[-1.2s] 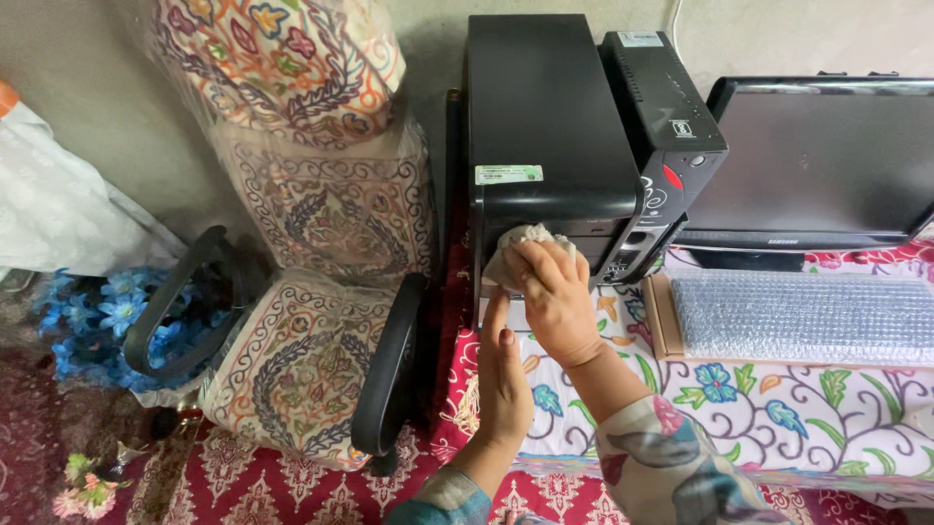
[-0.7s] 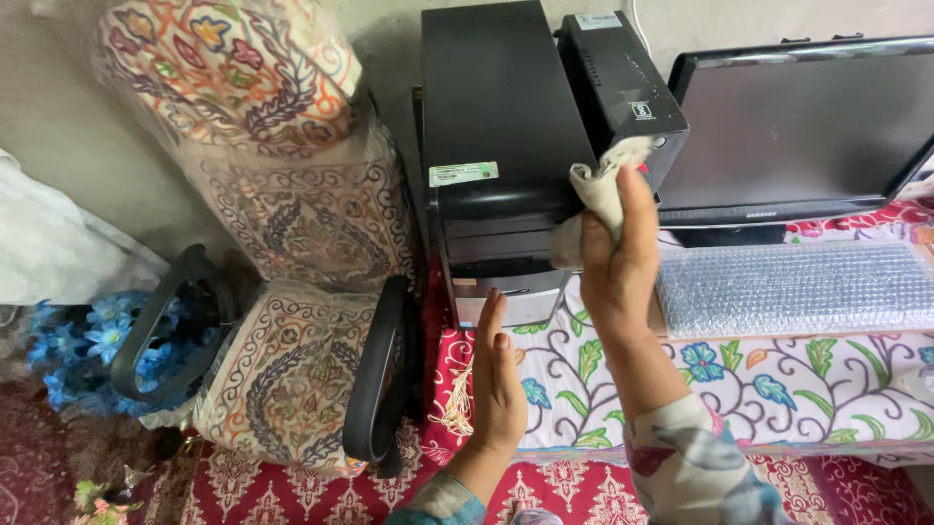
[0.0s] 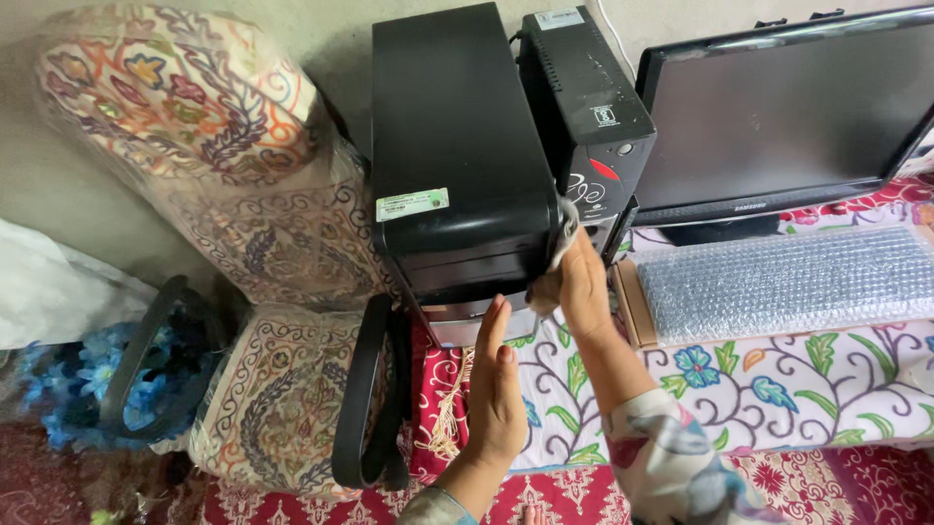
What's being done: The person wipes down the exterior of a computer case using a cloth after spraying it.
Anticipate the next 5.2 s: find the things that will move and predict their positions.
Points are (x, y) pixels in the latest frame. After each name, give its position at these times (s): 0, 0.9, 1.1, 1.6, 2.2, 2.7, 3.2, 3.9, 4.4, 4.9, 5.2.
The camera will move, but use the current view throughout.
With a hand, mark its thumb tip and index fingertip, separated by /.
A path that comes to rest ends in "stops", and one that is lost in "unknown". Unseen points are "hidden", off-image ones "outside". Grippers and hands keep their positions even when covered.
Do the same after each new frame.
off-white cleaning cloth: (558, 248) (537, 323) (536, 333) (443, 211) (431, 230) (474, 218) (377, 278) (477, 357) (423, 306) (470, 311) (453, 314)
left hand: (503, 351)/(503, 306) (510, 353)/(509, 312) (501, 355)/(499, 311) (449, 362)/(442, 310) (362, 372)/(361, 308) (328, 378)/(334, 319) (323, 376)/(333, 322) (363, 402)/(367, 356) (391, 410)/(404, 364) (379, 405)/(389, 361) (381, 406)/(392, 361)
right hand: (573, 240)/(549, 221) (547, 311)/(533, 305) (552, 301)/(537, 295) (441, 250)/(426, 200) (438, 272)/(415, 225) (486, 259)/(464, 212) (370, 325)/(346, 293) (477, 387)/(461, 366) (428, 329)/(401, 317) (471, 330)/(455, 314) (459, 337)/(442, 323)

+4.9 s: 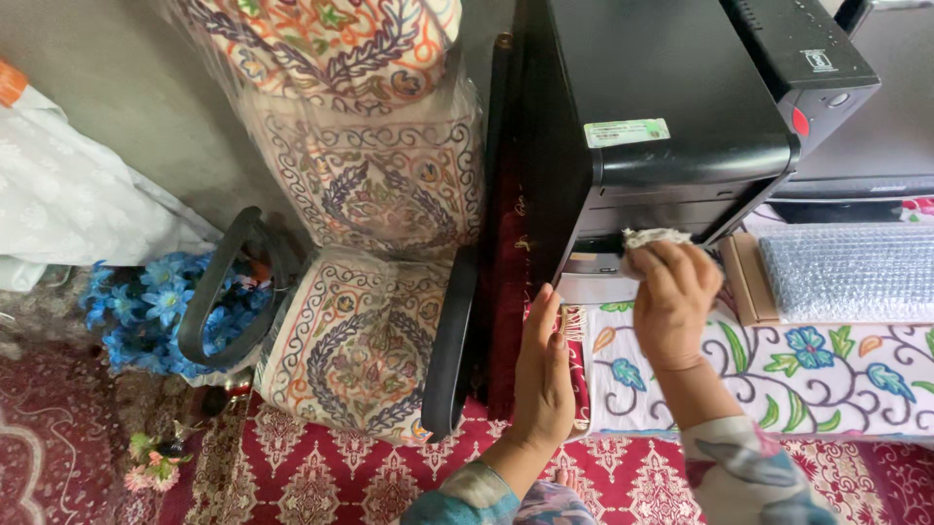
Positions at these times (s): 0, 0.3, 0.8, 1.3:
off-white cleaning cloth: (651, 245) (625, 249) (618, 252) (784, 226)
left hand: (558, 336)/(553, 293) (560, 337)/(557, 293) (584, 337)/(582, 283) (722, 311)/(712, 236)
right hand: (645, 267)/(635, 247) (627, 274)/(614, 257) (611, 280)/(599, 262) (813, 257)/(789, 218)

